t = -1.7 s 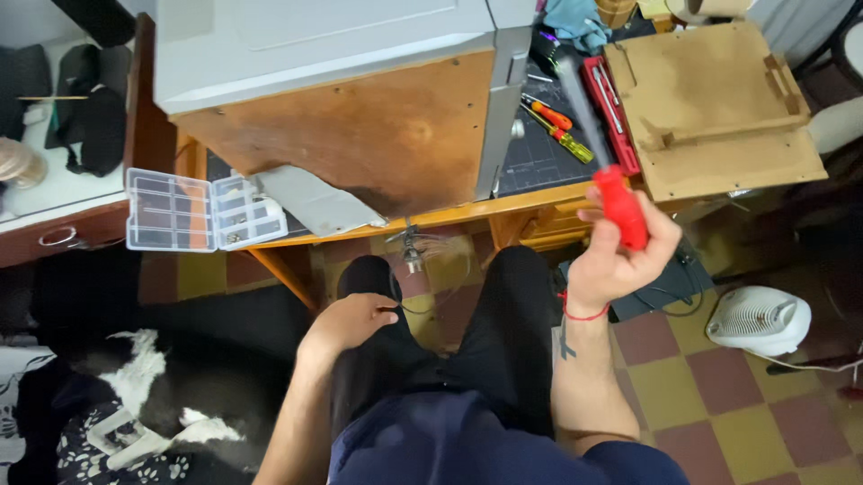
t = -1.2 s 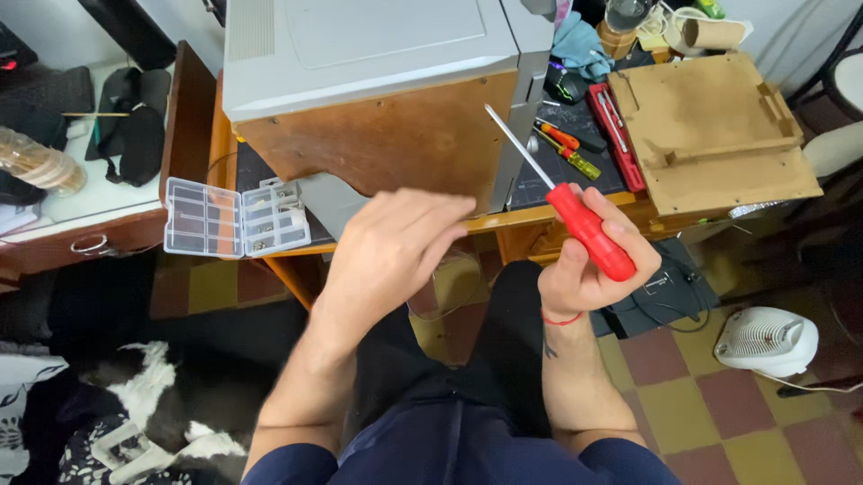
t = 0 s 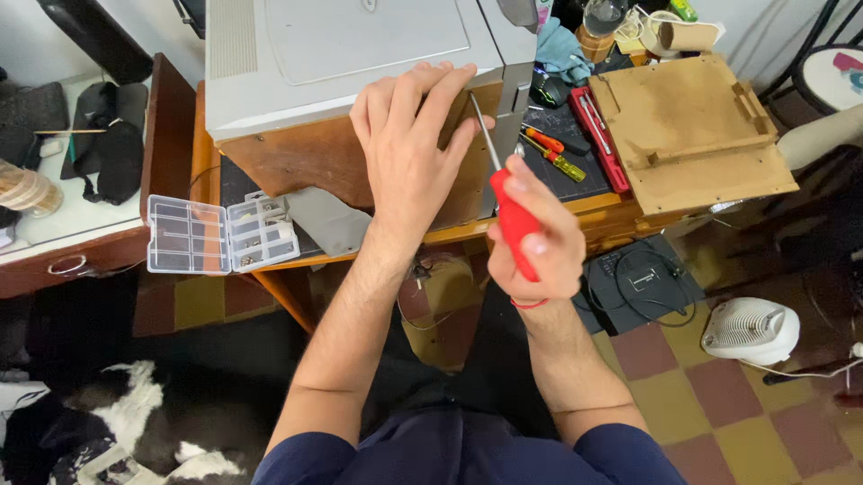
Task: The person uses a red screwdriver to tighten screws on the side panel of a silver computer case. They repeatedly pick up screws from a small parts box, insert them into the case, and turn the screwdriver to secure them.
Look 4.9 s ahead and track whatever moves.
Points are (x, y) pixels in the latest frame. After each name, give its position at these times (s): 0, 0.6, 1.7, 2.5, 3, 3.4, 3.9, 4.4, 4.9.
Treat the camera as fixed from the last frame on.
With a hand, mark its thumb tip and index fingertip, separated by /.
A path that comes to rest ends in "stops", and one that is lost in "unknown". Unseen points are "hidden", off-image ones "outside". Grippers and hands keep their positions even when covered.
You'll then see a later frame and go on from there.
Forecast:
red-handled screwdriver: (503, 186) (496, 189) (502, 185) (503, 183) (513, 181) (522, 177) (502, 184) (516, 179) (519, 179)
left hand: (477, 106)/(469, 71) (456, 104)/(467, 67) (459, 104)/(467, 68) (459, 105)/(467, 67) (460, 99)/(468, 69) stops
right hand: (502, 217)/(536, 232) (485, 250)/(508, 242) (488, 242)/(533, 260) (497, 232)/(507, 258) (501, 252)/(525, 260) (533, 250)/(544, 240) (489, 227)/(525, 248) (520, 237)/(533, 232) (524, 269)/(546, 236)

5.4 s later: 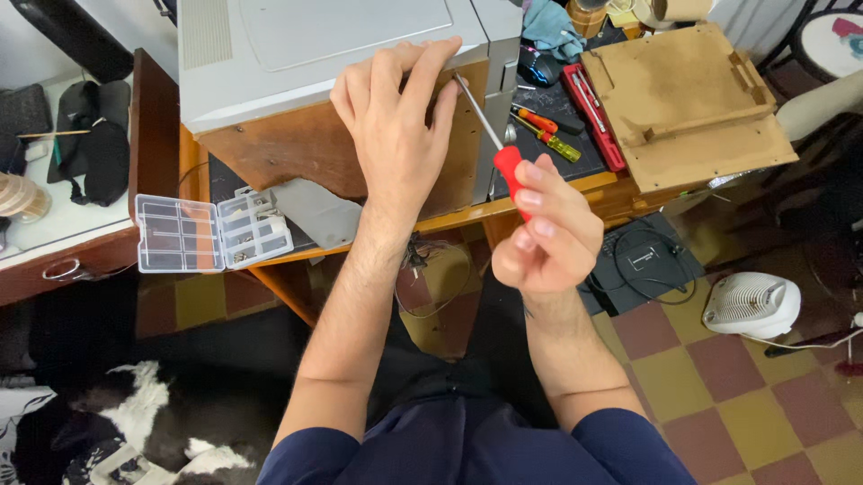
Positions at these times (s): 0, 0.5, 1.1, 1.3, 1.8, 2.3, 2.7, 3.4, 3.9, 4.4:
left hand: (444, 78)/(452, 44) (440, 76)/(450, 46) (444, 77)/(449, 44) (441, 75)/(450, 45) (443, 74)/(451, 45) (444, 76)/(452, 44) (442, 74)/(452, 43) (444, 71)/(455, 44) (444, 72)/(454, 55) (453, 71)/(462, 66)
right hand: (529, 237)/(541, 223) (514, 231)/(564, 263) (517, 228)/(534, 233) (526, 231)/(522, 233) (533, 237)/(542, 210) (553, 229)/(553, 218) (508, 229)/(552, 236) (535, 229)/(550, 227) (531, 222)/(564, 235) (524, 211)/(570, 228)

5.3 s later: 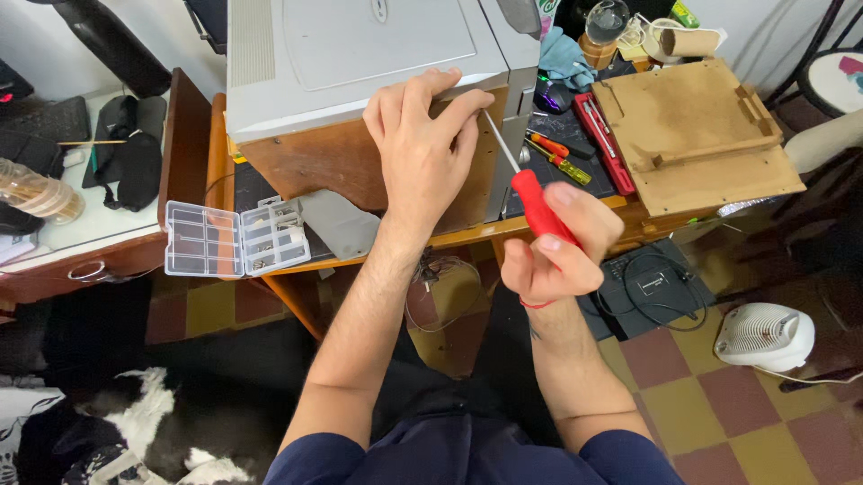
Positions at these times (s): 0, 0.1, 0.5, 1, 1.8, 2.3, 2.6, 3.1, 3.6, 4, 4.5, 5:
red-handled screwdriver: (526, 183) (524, 185) (537, 181) (564, 191) (555, 191) stops
left hand: (461, 106)/(485, 99) (458, 107)/(485, 99) (460, 106)/(480, 98) (462, 103)/(480, 99) (460, 91)/(465, 102) (466, 91)/(482, 102) (461, 92)/(475, 99) (472, 88)/(480, 94) (462, 97)/(478, 99) (475, 86)/(461, 111) (466, 92)/(483, 99) (479, 83)/(462, 108)
right hand: (518, 247)/(550, 241) (523, 241)/(547, 239) (549, 240)/(585, 226) (589, 242)/(613, 257) (576, 222)/(591, 237) (574, 218)/(585, 228) (572, 219)/(578, 235) stops

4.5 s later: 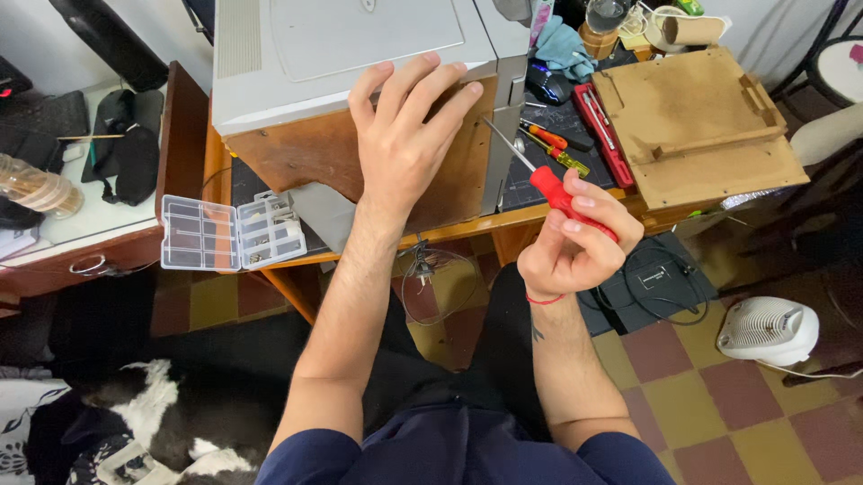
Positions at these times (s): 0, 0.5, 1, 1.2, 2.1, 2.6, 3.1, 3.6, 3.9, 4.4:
red-handled screwdriver: (545, 179) (546, 179) (547, 180) (548, 179) (547, 180) (548, 182) (608, 189) (559, 183) (547, 164) (543, 168)
small metal screw: hidden hidden hidden hidden hidden (489, 124) hidden hidden hidden (447, 266)
left hand: (457, 81)/(474, 88) (471, 71)/(453, 97) (447, 79)/(467, 94) (456, 81)/(474, 83) (462, 76)/(466, 94) (497, 130)/(488, 129) (480, 218)/(492, 212) (482, 263)/(485, 257) (482, 269)/(489, 265) (446, 271)/(440, 262)
right hand: (563, 211)/(568, 225) (565, 211)/(571, 226) (568, 208)/(569, 226) (567, 210)/(571, 226) (564, 211)/(571, 224) (561, 218)/(579, 224) (607, 226)/(651, 226) (559, 201)/(572, 201) (550, 181)/(563, 174) (450, 271)/(447, 267)

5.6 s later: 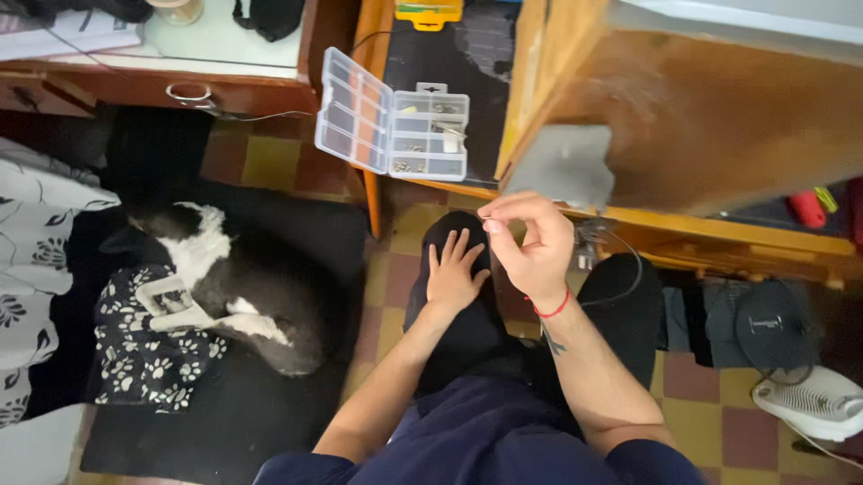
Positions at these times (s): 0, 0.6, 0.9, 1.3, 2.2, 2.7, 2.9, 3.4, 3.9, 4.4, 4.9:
red-handled screwdriver: (805, 206) (805, 206) (805, 206) (805, 206) (805, 206) (805, 206) (805, 206) (825, 193) outside (708, 251) (672, 226)
small metal screw: (483, 218) (417, 146) hidden hidden hidden hidden hidden hidden hidden hidden hidden
left hand: (488, 272)/(481, 248) (476, 261)/(472, 234) (474, 259)/(470, 235) (474, 259)/(473, 234) (477, 254)/(478, 247) (489, 259)/(486, 254) (494, 259)/(488, 254) (494, 262)/(492, 254) (500, 278)/(496, 268) (545, 201)/(570, 181) (611, 89)/outside
right hand: (488, 215)/(494, 216) (421, 144)/(419, 141) (425, 154)/(419, 150) (454, 232)/(444, 237) (779, 280)/(773, 276) outside outside (809, 211)/(840, 212) outside (687, 332)/(756, 322) (643, 307)/(707, 303)

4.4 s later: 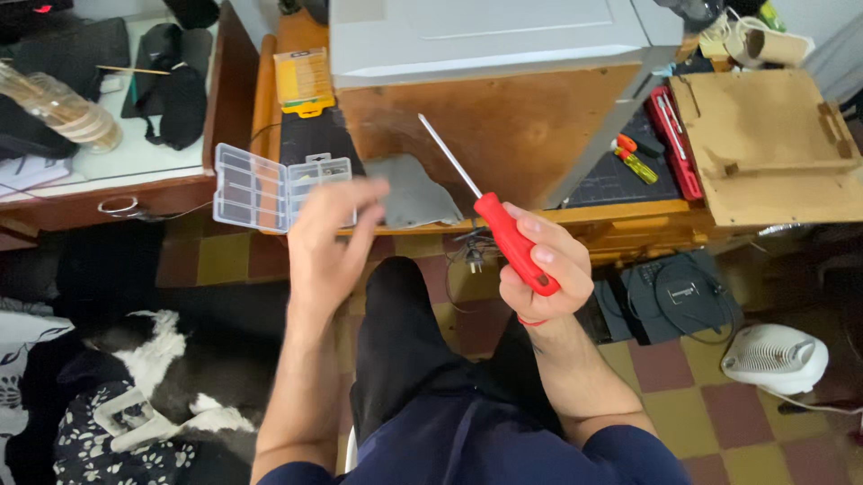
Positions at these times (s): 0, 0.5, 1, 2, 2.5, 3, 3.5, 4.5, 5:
red-handled screwdriver: (489, 209) (439, 194) (391, 197) (365, 192) (381, 192) (381, 189) (388, 191) (386, 189) (395, 187)
left hand: (385, 206)/(389, 186) (391, 117)/(364, 57) (402, 119)/(365, 63) (369, 99)/(371, 93) (369, 99)/(369, 93) (366, 98)/(376, 97) stops
right hand: (502, 274)/(542, 252) (455, 261)/(481, 241) (388, 256)/(425, 251) (378, 259)/(377, 260) (382, 253)/(368, 277) (390, 243)/(377, 280) (395, 239)/(389, 284) (387, 233)/(389, 274) (392, 252)/(412, 247)

